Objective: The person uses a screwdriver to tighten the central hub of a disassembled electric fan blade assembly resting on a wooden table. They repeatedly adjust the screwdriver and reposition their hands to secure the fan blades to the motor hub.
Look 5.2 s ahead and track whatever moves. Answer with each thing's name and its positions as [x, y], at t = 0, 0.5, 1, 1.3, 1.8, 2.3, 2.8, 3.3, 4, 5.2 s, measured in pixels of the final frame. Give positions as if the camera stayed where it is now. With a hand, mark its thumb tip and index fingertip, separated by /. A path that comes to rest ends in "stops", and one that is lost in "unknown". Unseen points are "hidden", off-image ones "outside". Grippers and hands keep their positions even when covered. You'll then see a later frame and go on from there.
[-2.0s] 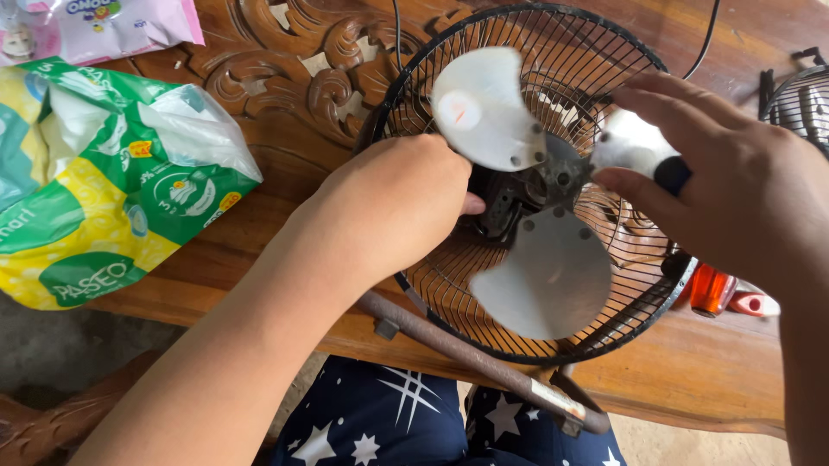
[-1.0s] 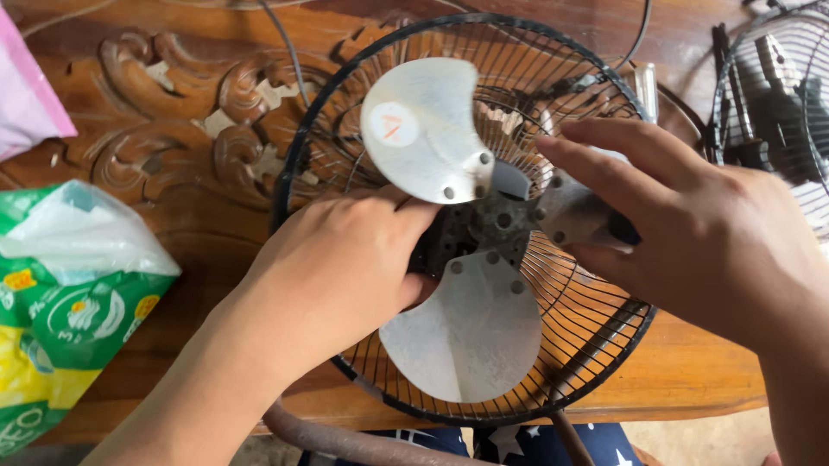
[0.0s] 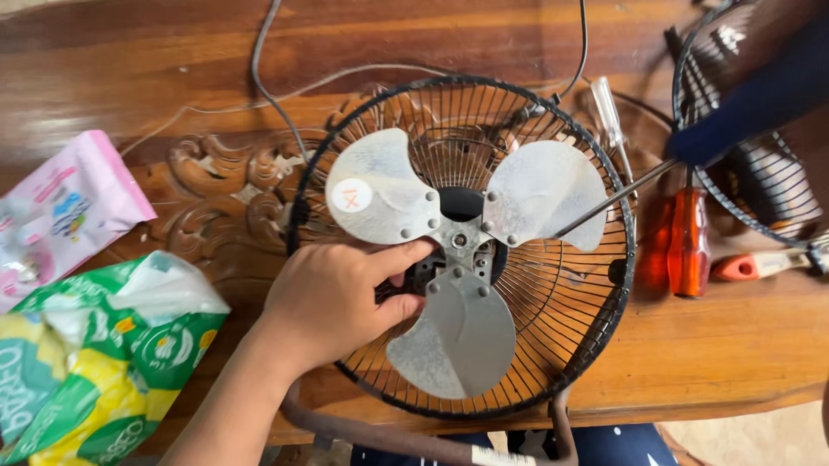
blue-handled screwdriver: [700, 145] [624, 219] [605, 254] [584, 245] [525, 201] [523, 203] [511, 205] [496, 207] [599, 197] [624, 206]
electric fan with three metal blades, rear cage and stand: [460, 243] [453, 219] [452, 221] [450, 225] [456, 233] [456, 233] [456, 233] [456, 233] [473, 224] [478, 213]
left hand: [420, 306]/[432, 248] [413, 279]/[428, 217] [452, 293]/[416, 245] [459, 308]/[414, 241] [477, 238]/[486, 156] [539, 207]/[546, 190] [499, 207]/[509, 198] [520, 333]/[470, 254] [540, 414]/[519, 369] [396, 213]/[357, 158]
right hand: [640, 138]/[660, 71] [649, 197]/[687, 164] [605, 242]/[650, 215] [573, 239]/[607, 197] [507, 207]/[528, 129] [501, 180]/[595, 149] [489, 217]/[535, 161] [497, 252]/[512, 193] [572, 196]/[601, 204] [615, 197]/[638, 224]

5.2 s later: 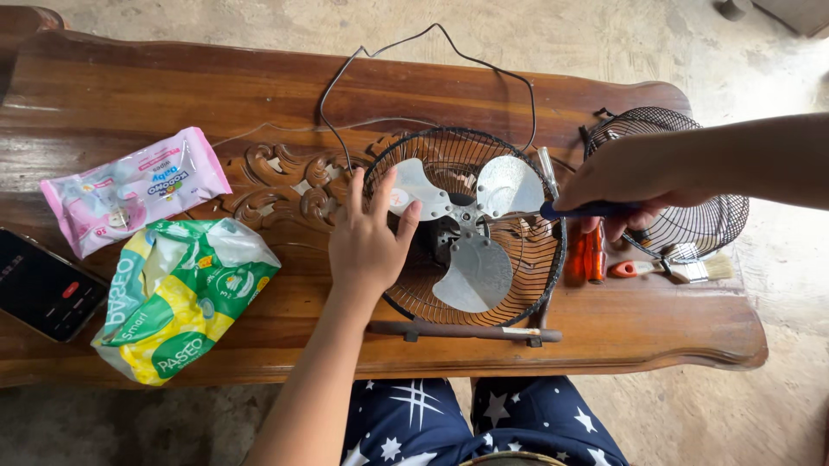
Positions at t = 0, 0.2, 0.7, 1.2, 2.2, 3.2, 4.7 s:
blue-handled screwdriver: [563, 210] [553, 193] [538, 206] [532, 202] hidden [526, 195] [539, 199]
left hand: [417, 204]/[389, 168] [419, 208]/[394, 173] [422, 209]/[390, 172] [432, 219]/[382, 180] [438, 225]/[386, 185] [532, 218]/[541, 196] [469, 226]/[461, 208]
right hand: [559, 202]/[571, 223] [545, 192]/[569, 208] [556, 218]/[535, 198] [545, 195]/[565, 200] [566, 223]/[552, 195] [522, 189]/[545, 190] [535, 199]/[541, 201]

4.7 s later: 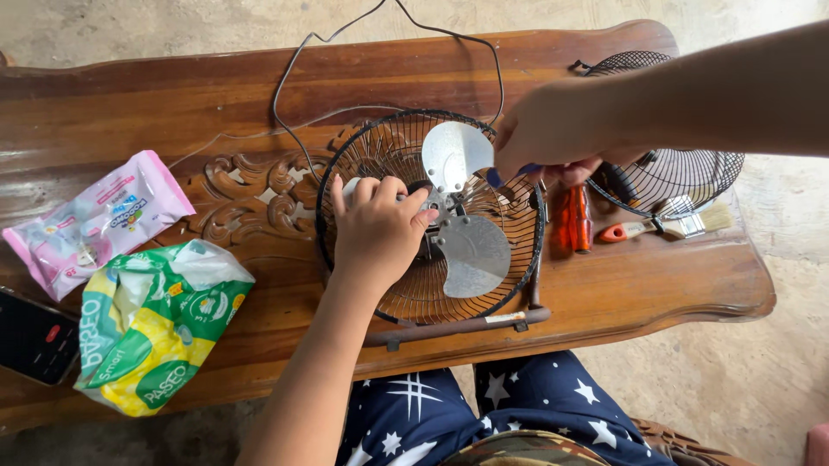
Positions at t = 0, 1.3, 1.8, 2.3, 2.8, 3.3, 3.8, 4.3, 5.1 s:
blue-handled screwdriver: [503, 176] [493, 187] [494, 192] [496, 199] [441, 237] [439, 192] [470, 195] [481, 196] [510, 188]
electric fan with three metal blades, rear cage and stand: [434, 217] [431, 216] [425, 219] [417, 232] [411, 237] [411, 237] [411, 237] [411, 237] [415, 231]
left hand: [435, 213]/[426, 194] [439, 210]/[432, 200] [496, 299]/[476, 276] [423, 328]/[380, 348] [436, 238]/[427, 227] [447, 230]/[440, 217] [463, 232]/[450, 225] [465, 230]/[459, 211] [436, 304]/[417, 233]
right hand: [497, 177]/[505, 177] [492, 160]/[507, 154] [514, 190]/[508, 180] [473, 216]/[478, 185] [433, 211]/[443, 240] [405, 173]/[432, 202] [457, 162]/[475, 202] [467, 188]/[488, 180] [513, 153]/[513, 147]

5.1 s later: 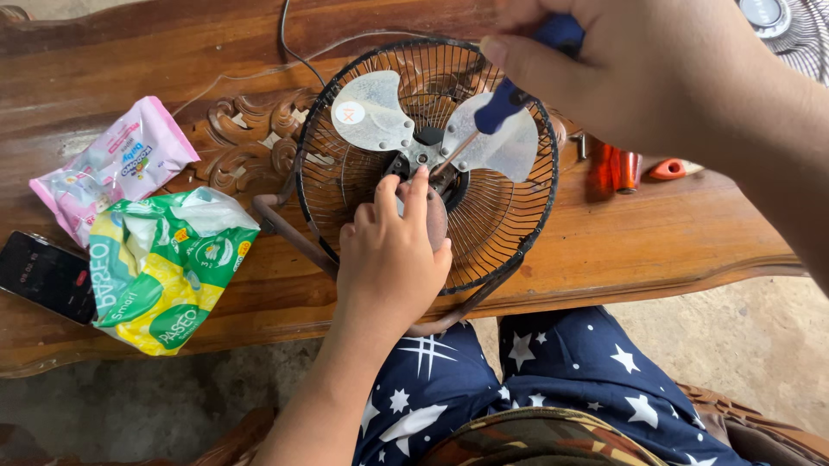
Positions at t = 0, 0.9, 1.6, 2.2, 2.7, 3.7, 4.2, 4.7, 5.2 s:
blue-handled screwdriver: [503, 106] [479, 139] [479, 134] [466, 142] [468, 142] [465, 126] [490, 120] [459, 130] [470, 152]
left hand: [444, 244]/[420, 169] [469, 247]/[410, 163] [472, 249]/[412, 164] [472, 249]/[414, 161] [472, 250]/[413, 163] [478, 141]/[480, 98] [485, 147]/[468, 119] [463, 172]/[467, 166] [463, 172]/[471, 144]
right hand: [501, 60]/[505, 52] [478, 162]/[474, 137] [480, 145]/[490, 123] [473, 160]/[459, 132] [470, 156]/[473, 131] [437, 155]/[418, 85] [455, 133]/[502, 103] [434, 162]/[452, 116] [463, 192]/[467, 144]

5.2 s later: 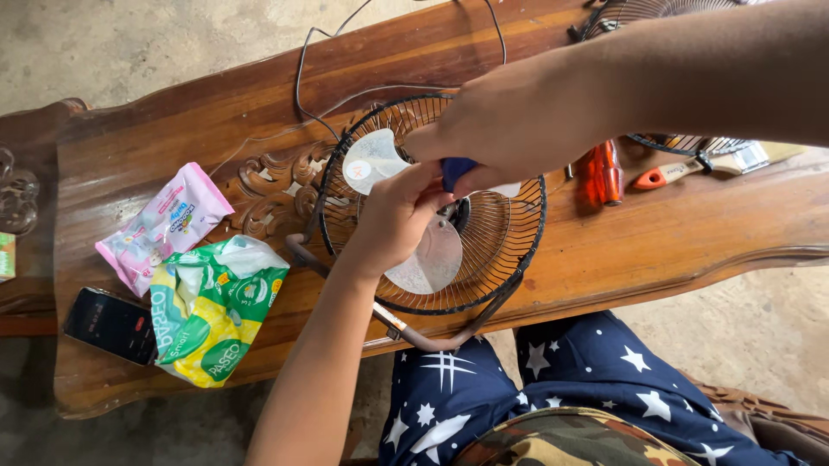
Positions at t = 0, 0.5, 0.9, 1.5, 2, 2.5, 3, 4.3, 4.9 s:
blue-handled screwdriver: [455, 173] [471, 190] [461, 171] [479, 170] [493, 169] [441, 174] hidden hidden hidden
left hand: [453, 192]/[456, 167] [468, 199]/[460, 194] [459, 191]/[461, 183] [449, 190]/[451, 182] [453, 264]/[413, 192] [452, 265]/[410, 196] [455, 267]/[414, 197] [455, 267]/[424, 195] [455, 267]/[402, 196]
right hand: [450, 206]/[450, 166] [477, 192]/[496, 183] [459, 182]/[487, 180] [465, 200]/[491, 171] [508, 185]/[520, 150] [513, 170]/[468, 145] [515, 197]/[474, 172] [500, 175]/[479, 172] [508, 155]/[483, 144]

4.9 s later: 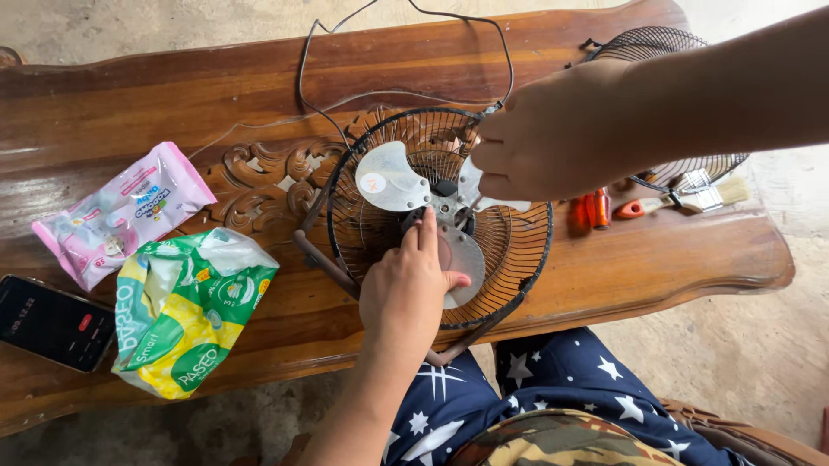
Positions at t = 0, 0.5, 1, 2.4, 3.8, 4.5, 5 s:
blue-handled screwdriver: hidden [504, 206] [504, 208] [475, 204] [481, 224] [462, 198] [573, 175]
left hand: [472, 281]/[424, 206] [473, 281]/[423, 205] [527, 251]/[483, 186] [545, 183]/[520, 234] [534, 178]/[468, 226] [566, 151]/[526, 162] [219, 377]/[248, 381]
right hand: [540, 180]/[518, 166] [551, 225]/[538, 189] [474, 152]/[504, 159] [453, 244]/[457, 231] [452, 244]/[433, 242] [433, 231]/[432, 221] [548, 193]/[534, 162]

